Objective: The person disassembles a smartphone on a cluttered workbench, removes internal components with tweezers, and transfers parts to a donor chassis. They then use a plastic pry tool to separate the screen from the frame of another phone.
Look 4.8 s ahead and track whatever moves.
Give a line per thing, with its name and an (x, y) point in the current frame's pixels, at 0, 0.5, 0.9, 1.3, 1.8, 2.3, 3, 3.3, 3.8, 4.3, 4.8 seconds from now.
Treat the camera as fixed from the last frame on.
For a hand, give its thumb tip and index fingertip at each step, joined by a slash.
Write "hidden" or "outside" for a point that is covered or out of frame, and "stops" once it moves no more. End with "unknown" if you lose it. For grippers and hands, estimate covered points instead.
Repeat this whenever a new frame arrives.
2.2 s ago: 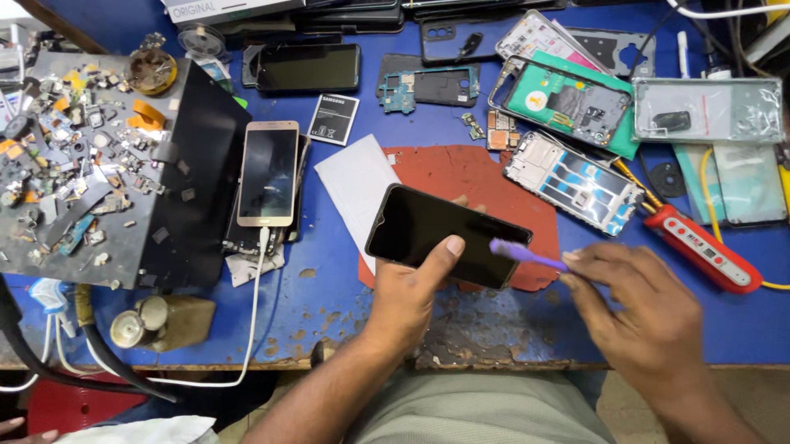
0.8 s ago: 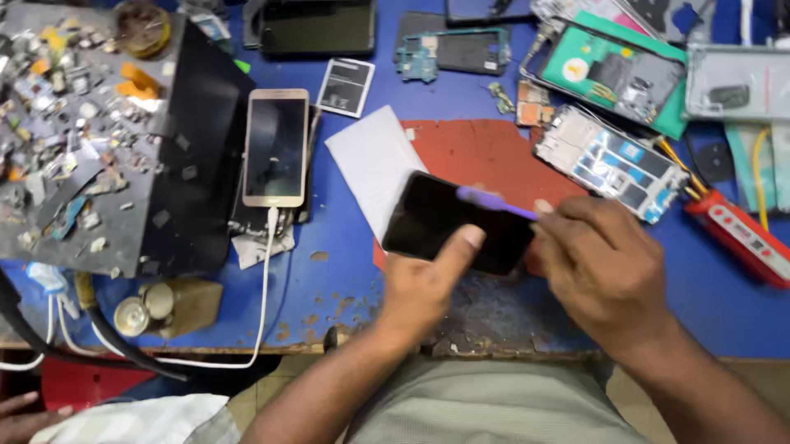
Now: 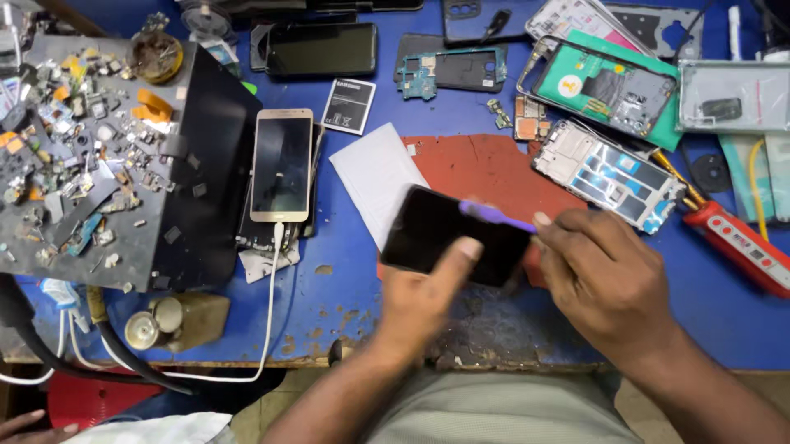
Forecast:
black smartphone: (457, 238) (460, 238) (401, 212) (418, 218) (417, 222) (408, 211) (381, 225) (384, 226) (372, 216) (422, 233) (377, 222)
purple toothbrush: (505, 220) (495, 214) (590, 210) (501, 259) (463, 248) (451, 237) (436, 265) (436, 269) (502, 266) (431, 272) (453, 278)
left hand: (479, 243)/(481, 218) (473, 239)/(473, 208) (412, 224)/(404, 182) (339, 242)/(396, 165) (363, 228)/(416, 175) (332, 223)/(389, 170) (303, 243)/(378, 166) (301, 241)/(380, 164) (267, 234)/(353, 169) (304, 236)/(401, 177) (278, 235)/(372, 171)
right hand: (539, 240)/(539, 225) (533, 231)/(538, 221) (614, 240)/(632, 233) (537, 279)/(541, 268) (496, 267)/(493, 258) (484, 258)/(483, 246) (465, 286)/(460, 270) (465, 288)/(461, 272) (529, 295)/(531, 281) (475, 301)/(470, 284) (482, 298)/(475, 282)

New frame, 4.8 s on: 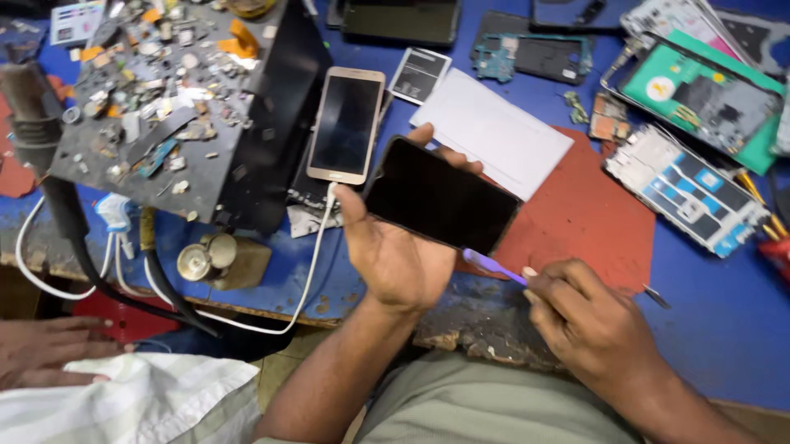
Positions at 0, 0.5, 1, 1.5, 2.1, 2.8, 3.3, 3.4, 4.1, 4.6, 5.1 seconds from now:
black smartphone: (442, 197) (435, 190) (489, 219) (497, 221) (499, 224) (508, 247) (508, 251) (511, 256) (483, 203) (494, 219) (486, 219)
purple toothbrush: (500, 270) (549, 273) (457, 249) (459, 246) (462, 245) (613, 203) (577, 194) (564, 194) (576, 210) (525, 196) (533, 208)
left hand: (342, 193)/(445, 146) (316, 181)/(417, 143) (380, 214)/(485, 161) (497, 249)/(494, 159) (499, 252)/(496, 158) (512, 238)/(514, 189) (524, 235)/(526, 195) (524, 235)/(524, 195) (485, 192)/(471, 149) (495, 200)/(476, 148) (491, 203)/(471, 153)
right hand: (527, 296)/(524, 278) (577, 307)/(584, 295) (500, 292)/(498, 267) (501, 292)/(504, 279) (504, 292)/(506, 277) (632, 223)/(651, 220) (614, 219)/(621, 205) (604, 226)/(609, 208) (603, 245)/(615, 228) (560, 244)/(564, 227) (567, 245)/(568, 229)

